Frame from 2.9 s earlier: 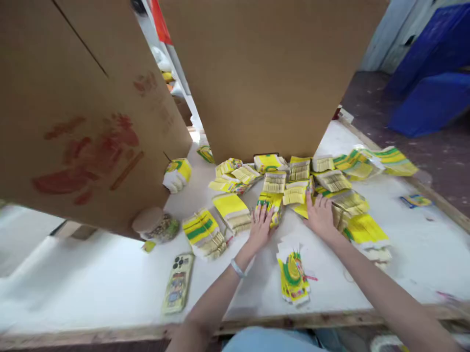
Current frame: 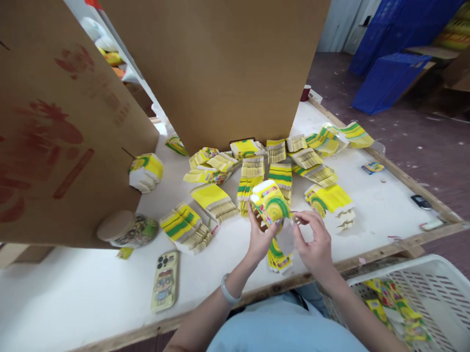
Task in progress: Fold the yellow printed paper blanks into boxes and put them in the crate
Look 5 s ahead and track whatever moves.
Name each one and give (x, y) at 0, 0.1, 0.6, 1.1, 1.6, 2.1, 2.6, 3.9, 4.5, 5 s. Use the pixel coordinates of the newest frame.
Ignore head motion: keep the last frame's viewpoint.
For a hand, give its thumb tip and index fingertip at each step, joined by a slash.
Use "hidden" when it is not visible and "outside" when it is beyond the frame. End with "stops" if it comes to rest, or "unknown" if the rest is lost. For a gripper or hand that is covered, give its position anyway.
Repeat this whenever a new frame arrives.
stack of yellow printed box blanks: (272, 210) (269, 211) (264, 210) (258, 209) (259, 210) (262, 212) (262, 213) (266, 216) (266, 214) (271, 231)
left hand: (278, 219)/(253, 200) (269, 215)/(260, 202) unknown
right hand: (295, 224)/(293, 217) (300, 223)/(298, 216) (292, 225)/(290, 221) (273, 221)/(274, 218) (276, 222)/(281, 229) (280, 218)/(278, 211) (288, 219)/(280, 216) (296, 222)/(305, 237) (292, 229)/(294, 242) (296, 212)/(309, 221)

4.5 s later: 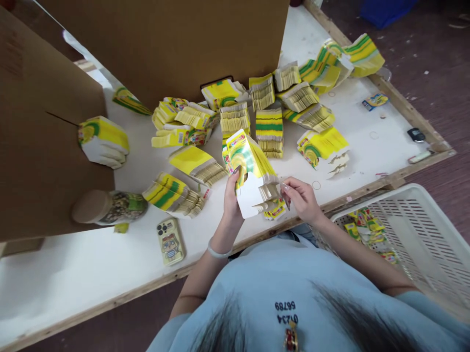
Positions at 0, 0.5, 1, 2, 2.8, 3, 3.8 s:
stack of yellow printed box blanks: (251, 173) (259, 190) (267, 216) (273, 224) (251, 224) (241, 211) (231, 217)
left hand: (241, 169)/(247, 169) (257, 190)/(257, 173) (263, 227)/(265, 186) (257, 246)/(268, 204) (243, 233)/(251, 200) (233, 215)/(240, 192) (223, 219)/(236, 199)
right hand: (281, 185)/(283, 197) (285, 166)/(299, 174) (283, 164)/(296, 176) (287, 175)/(294, 190) (359, 149)/(358, 148) (309, 184)/(315, 183) unknown

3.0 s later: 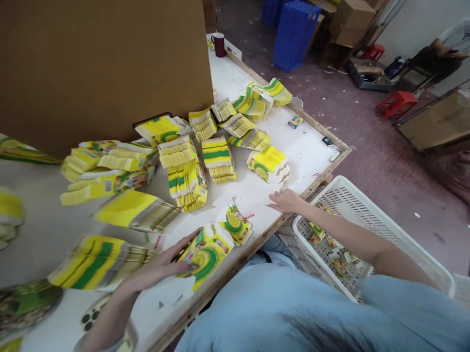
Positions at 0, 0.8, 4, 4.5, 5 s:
stack of yellow printed box blanks: (203, 256) (195, 267) hidden (244, 287) (242, 287)
left hand: (193, 266)/(201, 233) (183, 274)/(199, 241) unknown

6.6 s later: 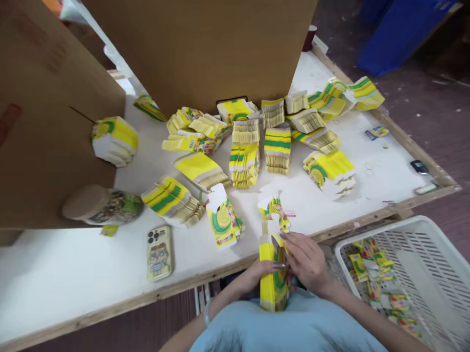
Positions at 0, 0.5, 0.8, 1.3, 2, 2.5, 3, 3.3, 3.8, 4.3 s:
stack of yellow printed box blanks: (273, 271) (256, 265) (260, 267) (266, 263) (255, 262) (267, 257) (270, 259) (255, 258) (266, 259) (264, 237)
right hand: (289, 249)/(280, 244) (285, 199)/(284, 197) (271, 224)/(248, 205) (281, 237)/(270, 230) (281, 200)/(277, 197) (275, 228)/(260, 211) (284, 246)/(278, 242) (282, 195)/(278, 191) (272, 234)/(264, 230) (277, 246)/(269, 240)

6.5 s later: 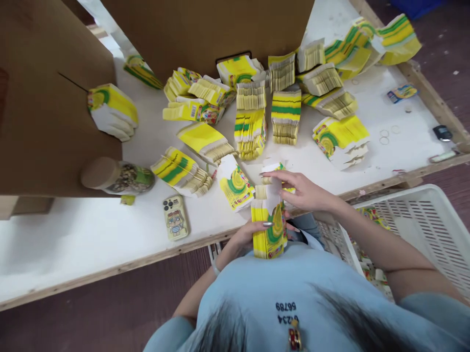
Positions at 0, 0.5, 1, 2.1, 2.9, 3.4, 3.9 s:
stack of yellow printed box blanks: (268, 223) (266, 225) hidden (243, 211) (252, 218) (261, 217) (241, 214)
right hand: (279, 191)/(258, 175) (283, 212)/(272, 207) (279, 163)/(271, 155) (290, 169)/(284, 163) (266, 197)/(254, 186) (287, 184)/(286, 177) (283, 156)/(282, 151)

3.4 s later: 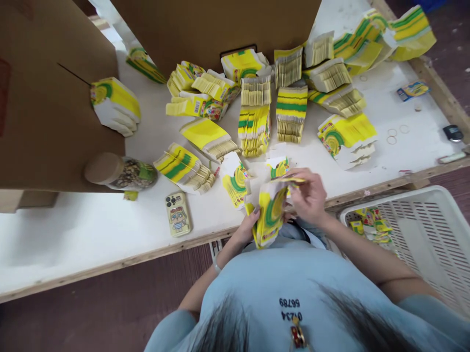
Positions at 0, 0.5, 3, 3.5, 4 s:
stack of yellow printed box blanks: (266, 215) (244, 212) (280, 227) (275, 223) (273, 219)
right hand: (293, 183)/(291, 175) (288, 154)/(287, 148) (269, 184)/(262, 172) (288, 195)/(276, 176) (300, 195)/(296, 187)

